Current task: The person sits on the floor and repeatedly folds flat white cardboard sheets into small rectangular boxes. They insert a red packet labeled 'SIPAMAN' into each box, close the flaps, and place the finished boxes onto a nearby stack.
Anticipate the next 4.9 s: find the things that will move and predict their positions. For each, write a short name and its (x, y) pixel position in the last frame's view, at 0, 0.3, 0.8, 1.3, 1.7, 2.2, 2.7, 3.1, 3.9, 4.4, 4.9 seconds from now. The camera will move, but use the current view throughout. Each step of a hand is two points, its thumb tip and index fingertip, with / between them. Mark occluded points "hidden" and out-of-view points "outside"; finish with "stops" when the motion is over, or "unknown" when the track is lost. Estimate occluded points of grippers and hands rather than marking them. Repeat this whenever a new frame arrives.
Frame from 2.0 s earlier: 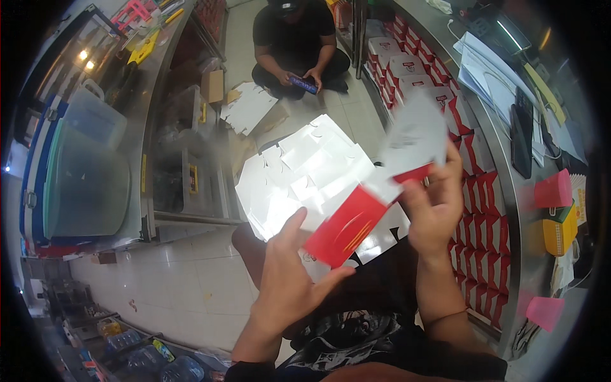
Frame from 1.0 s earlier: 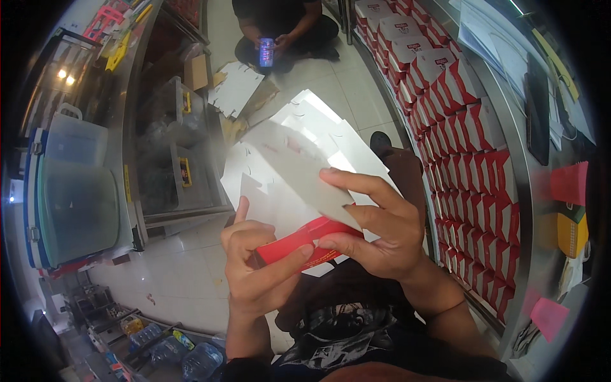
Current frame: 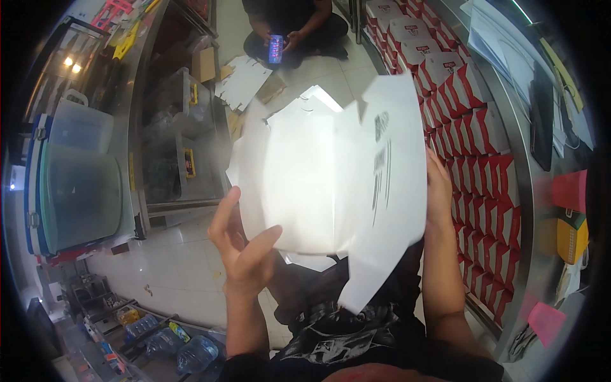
red and white cardboard box: (325, 186) (336, 253) (274, 198) (223, 207) (229, 251) (260, 244) (257, 217) (277, 209) (293, 183) (296, 178) (299, 177)
left hand: (273, 231)/(278, 222) (280, 241)/(266, 233) (226, 255)/(217, 228) (200, 248)/(207, 219) (234, 243)/(225, 224) (238, 232)/(245, 210) (277, 234)/(274, 211) (274, 246)/(279, 234) (273, 229)/(259, 208) (278, 226)/(261, 204) (282, 221)/(271, 208)
right hand: (425, 152)/(405, 145) (383, 184)/(361, 187) (324, 196)/(325, 183) (266, 271)/(235, 265) (268, 274)/(257, 218) (291, 259)/(282, 246) (291, 241)/(280, 210) (296, 252)/(303, 229) (288, 246)/(293, 230) (294, 236)/(289, 212) (298, 239)/(279, 215)

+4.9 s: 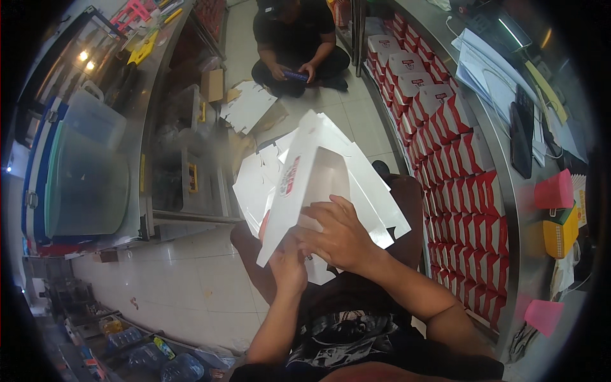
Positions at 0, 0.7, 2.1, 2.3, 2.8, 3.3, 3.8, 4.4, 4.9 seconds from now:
red and white cardboard box: (307, 191) (306, 192) (330, 224) (331, 237) (335, 265) (343, 229) (319, 222) (317, 222) (340, 216)
left hand: (289, 232)/(278, 220) (289, 230)/(275, 216) (247, 232)/(265, 216) (284, 240)/(283, 221) (301, 237)/(305, 230) (321, 269)/(303, 218) (293, 231)/(298, 220) (291, 232)/(278, 219) (293, 237)/(285, 211)
right hand: (305, 247)/(290, 223) (311, 232)/(301, 204) (394, 187)/(367, 186) (368, 214)/(352, 209) (351, 232)/(344, 232) (377, 199)/(372, 191) (361, 216)/(364, 183) (356, 214)/(358, 182) (370, 202)/(362, 188)

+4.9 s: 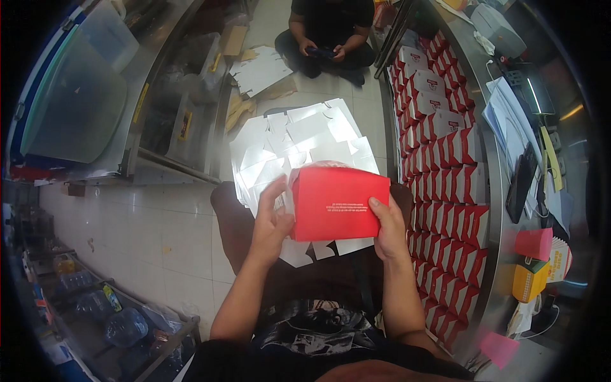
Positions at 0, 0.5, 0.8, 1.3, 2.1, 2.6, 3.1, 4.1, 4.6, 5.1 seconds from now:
red and white cardboard box: (338, 202) (332, 204) (321, 210) (311, 218) (415, 151) (381, 136) (368, 148) (413, 87) (435, 117) (431, 105)
stack of flat white cardboard sheets: (298, 158) (298, 158) (298, 158) (298, 158) (298, 158) (329, 165) (305, 167) (309, 171) stops
left hand: (288, 211)/(284, 183) (276, 201)/(284, 175) (270, 191)/(273, 176) (281, 211)/(282, 195) (381, 154)/(374, 156) (338, 148)/(334, 120) (339, 155)/(326, 132) (404, 88)/(379, 70) (445, 126)/(428, 113) (436, 119)/(423, 104)
right hand: (373, 198)/(365, 182) (362, 201)/(360, 183) (347, 210)/(356, 183) (342, 241)/(346, 196) (372, 178)/(382, 157) (382, 156)/(389, 155) (366, 153)/(377, 154) (389, 214)/(411, 212) (390, 207)/(415, 204) (390, 202)/(412, 200)

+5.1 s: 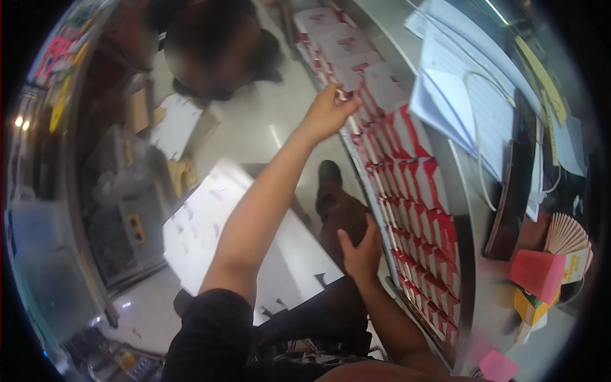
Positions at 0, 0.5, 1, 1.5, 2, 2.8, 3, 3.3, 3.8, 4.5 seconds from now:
red and white cardboard box: hidden (259, 250) (245, 252) (178, 233) (190, 317) (161, 318) (171, 314) (174, 307) (183, 318) (225, 325)
left hand: (358, 106)/(337, 88) (212, 291)/(192, 280) (220, 287)/(202, 281) (178, 322)/(180, 309) (177, 322)/(170, 302) (178, 318)/(181, 302) (177, 316)/(182, 300) (173, 310)/(180, 294) (198, 327)/(185, 305) (232, 360)/(214, 332)
right hand: (342, 233)/(371, 214) (333, 198)/(346, 191) (283, 225)/(290, 209) (260, 296)/(249, 276) (234, 337)/(212, 308) (203, 341)/(191, 324) (212, 342)/(205, 332) (215, 342)/(216, 332) (212, 342)/(210, 335) (221, 338)/(213, 323)

